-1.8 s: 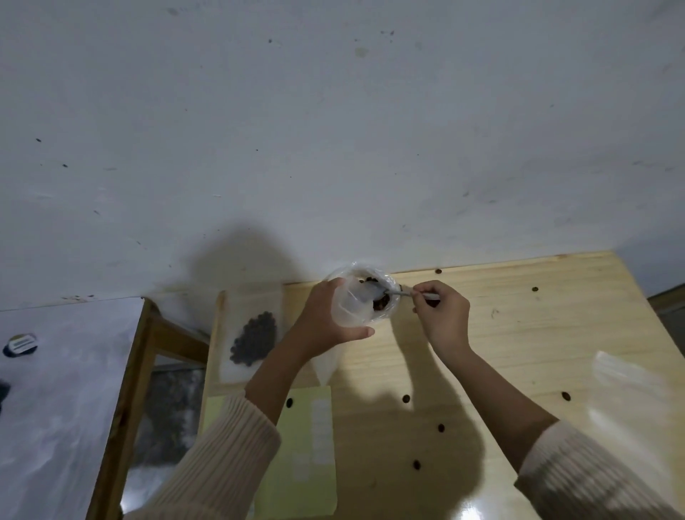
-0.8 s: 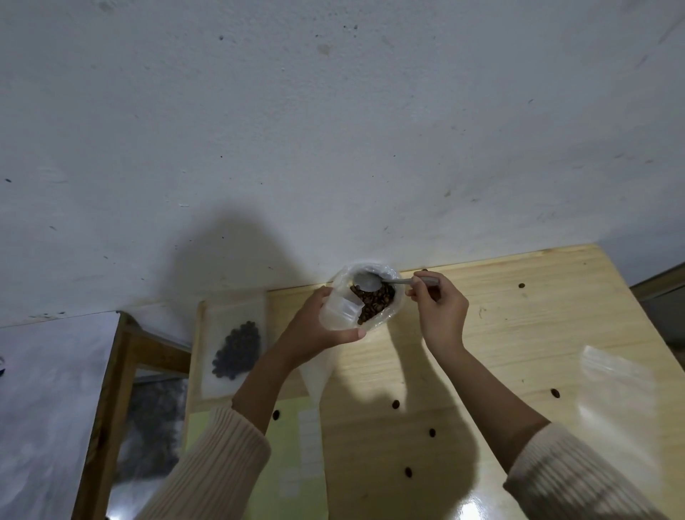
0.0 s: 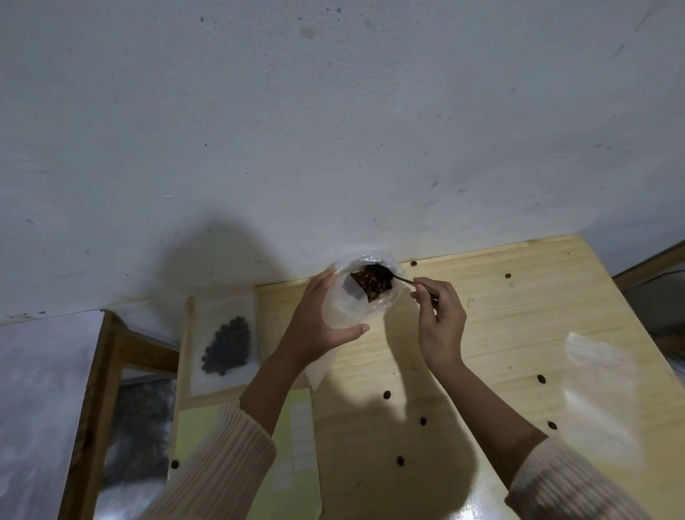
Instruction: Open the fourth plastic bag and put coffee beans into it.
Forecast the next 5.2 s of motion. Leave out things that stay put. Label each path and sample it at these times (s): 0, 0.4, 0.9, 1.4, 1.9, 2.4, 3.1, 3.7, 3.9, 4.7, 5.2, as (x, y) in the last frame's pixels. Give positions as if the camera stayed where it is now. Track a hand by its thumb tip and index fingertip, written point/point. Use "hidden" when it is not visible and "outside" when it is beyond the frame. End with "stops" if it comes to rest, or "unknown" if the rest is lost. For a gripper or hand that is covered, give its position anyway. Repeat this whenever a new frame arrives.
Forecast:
metal spoon: (405, 281) (398, 302) (422, 286) (418, 291) (396, 299) (400, 300) (433, 295) (379, 305) (389, 298) (404, 286) (363, 318)
small clear zip bag: (332, 329) (334, 333) (327, 310) (336, 306) (314, 314) (312, 317) (325, 309) (297, 313) (300, 310) (301, 301) (257, 325)
left hand: (369, 330)/(342, 274) (370, 334)/(342, 277) (362, 328)/(326, 264) (372, 332)/(346, 261) (343, 333)/(307, 268) (339, 337)/(309, 270) (350, 330)/(315, 265) (327, 330)/(288, 263) (325, 328)/(289, 262) (328, 321)/(290, 255) (293, 342)/(244, 273)
right hand: (421, 286)/(414, 279) (418, 306)/(411, 303) (454, 286)/(447, 284) (440, 276)/(433, 281) (415, 299)/(407, 296) (427, 300)/(422, 297) (466, 290)/(456, 288) (400, 306)/(395, 303) (411, 298)/(405, 295) (438, 282)/(433, 281) (376, 330)/(379, 321)

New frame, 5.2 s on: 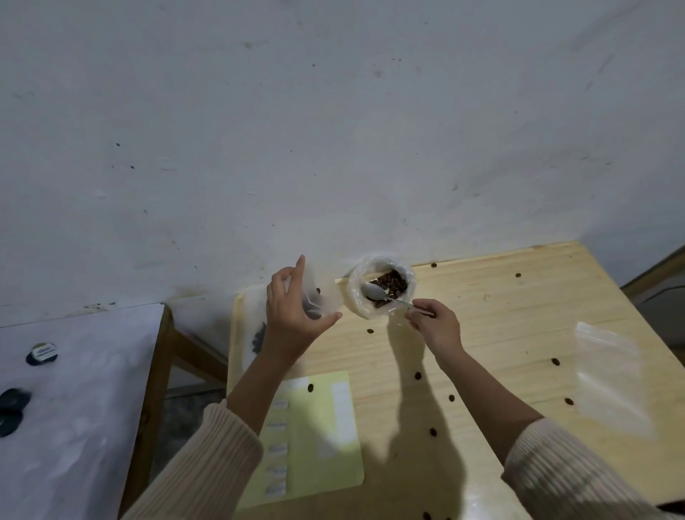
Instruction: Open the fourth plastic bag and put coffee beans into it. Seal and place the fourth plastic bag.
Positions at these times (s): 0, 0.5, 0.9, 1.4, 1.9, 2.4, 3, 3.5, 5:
small clear zip bag: (312, 300) (336, 309) (335, 312) (328, 322) (314, 329) (308, 334) (303, 341) (304, 334) (275, 324)
left hand: (343, 313)/(302, 258) (363, 321)/(322, 257) (366, 324)/(321, 257) (304, 281)/(303, 272) (291, 281)/(289, 272) (295, 289)/(293, 281) (296, 291)/(295, 285) (291, 294)/(290, 289) (260, 304)/(241, 292)
right hand: (407, 315)/(409, 307) (431, 314)/(427, 306) (354, 315)/(346, 319) (362, 272)/(353, 266) (349, 286)/(342, 268) (324, 295)/(327, 289) (309, 292)/(317, 300) (330, 297)/(322, 292) (284, 315)/(287, 289)

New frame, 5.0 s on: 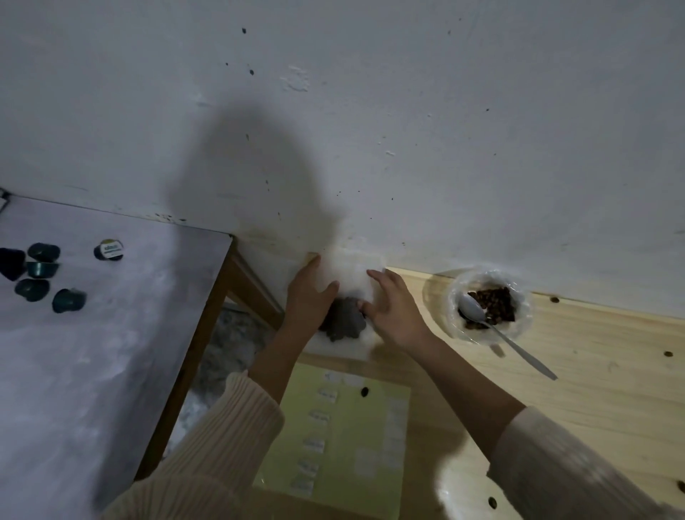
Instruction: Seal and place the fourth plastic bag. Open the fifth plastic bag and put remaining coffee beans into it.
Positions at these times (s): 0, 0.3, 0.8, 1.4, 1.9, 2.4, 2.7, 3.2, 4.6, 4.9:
small clear zip bag: outside outside outside outside outside outside outside (485, 437) (473, 423) (493, 426)
left hand: (336, 278)/(317, 254) (347, 278)/(340, 255) outside outside outside outside outside (492, 346)/(496, 294) (440, 325)/(452, 302) (455, 331)/(468, 311)
right hand: (359, 300)/(369, 269) (380, 300)/(389, 268) outside outside outside outside outside (496, 298)/(491, 291) (497, 334)/(478, 334) (508, 336)/(492, 337)

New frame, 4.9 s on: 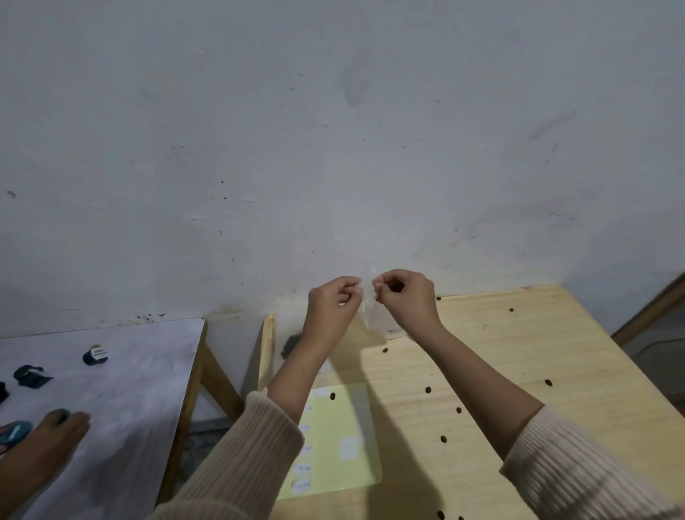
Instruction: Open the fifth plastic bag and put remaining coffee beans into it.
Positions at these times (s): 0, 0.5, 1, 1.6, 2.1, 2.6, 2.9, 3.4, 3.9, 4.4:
metal spoon: (407, 323) (407, 323) (407, 323) (407, 323) (407, 323) (420, 308) (430, 295) (439, 302) (438, 324) (469, 304)
small clear zip bag: (371, 305) (366, 310) (360, 301) (367, 313) (377, 340) (383, 346) (392, 338) (410, 331) stops
left hand: (356, 290)/(360, 281) (388, 342)/(358, 257) (388, 324)/(352, 252) (385, 326)/(366, 272) (401, 345)/(373, 302) (408, 338)/(379, 306) (415, 325)/(384, 298) (434, 326)/(400, 298) (436, 337)/(409, 301) (433, 339)/(401, 300)
right hand: (381, 285)/(374, 287) (375, 287)/(367, 288) (372, 287)/(361, 289) (370, 307)/(371, 296) (424, 331)/(429, 322) (436, 308)/(435, 306) (443, 290)/(433, 286) (454, 313)/(444, 298) (459, 324)/(449, 322) (495, 304)/(483, 301)

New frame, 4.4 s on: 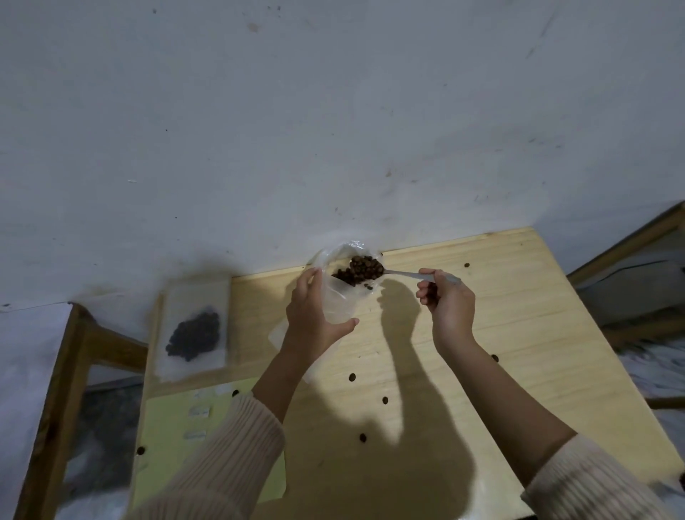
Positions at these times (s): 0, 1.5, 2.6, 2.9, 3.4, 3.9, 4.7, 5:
metal spoon: (407, 274) (386, 282) (383, 294) (403, 276) (393, 264) (384, 294) (394, 290) (389, 290)
left hand: (358, 322)/(320, 270) (365, 329)/(332, 279) (361, 331)/(325, 280) (362, 327)/(326, 276) (365, 322)/(332, 273) (363, 329)/(331, 278) (356, 329)/(321, 279) (359, 323)/(323, 272)
right hand: (437, 276)/(421, 274) (412, 283)/(399, 283) (412, 285)/(396, 290) (424, 281)/(411, 274) (405, 286)/(392, 261) (411, 295)/(397, 296) (428, 295)/(412, 293) (419, 284)/(403, 286)

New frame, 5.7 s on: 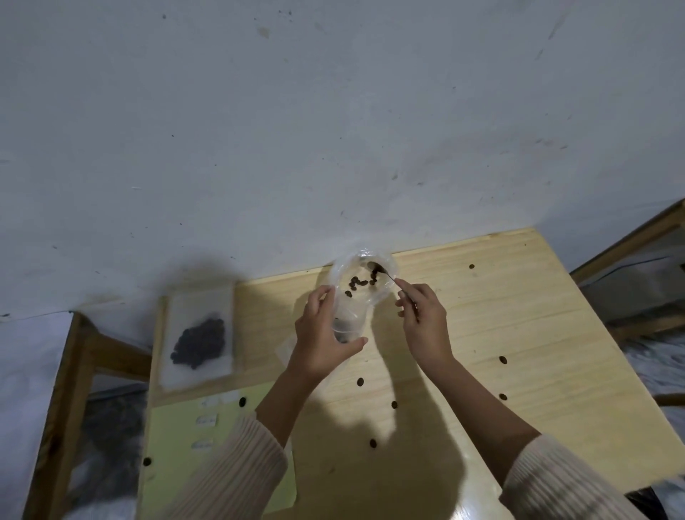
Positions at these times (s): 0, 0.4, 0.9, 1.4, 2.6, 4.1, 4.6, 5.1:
metal spoon: (393, 280) (394, 292) (377, 311) (399, 296) (393, 300) (413, 291) (432, 294) (412, 302)
left hand: (368, 337)/(336, 284) (369, 336)/(336, 284) (369, 343)/(339, 288) (365, 336)/(329, 286) (369, 339)/(334, 288) (356, 335)/(319, 286) stops
right hand: (406, 298)/(393, 276) (417, 302)/(406, 297) (404, 321)/(392, 317) (431, 306)/(418, 300) (416, 309)/(404, 305) (445, 294)/(430, 291) (449, 311)/(443, 297) (421, 332)/(417, 309)

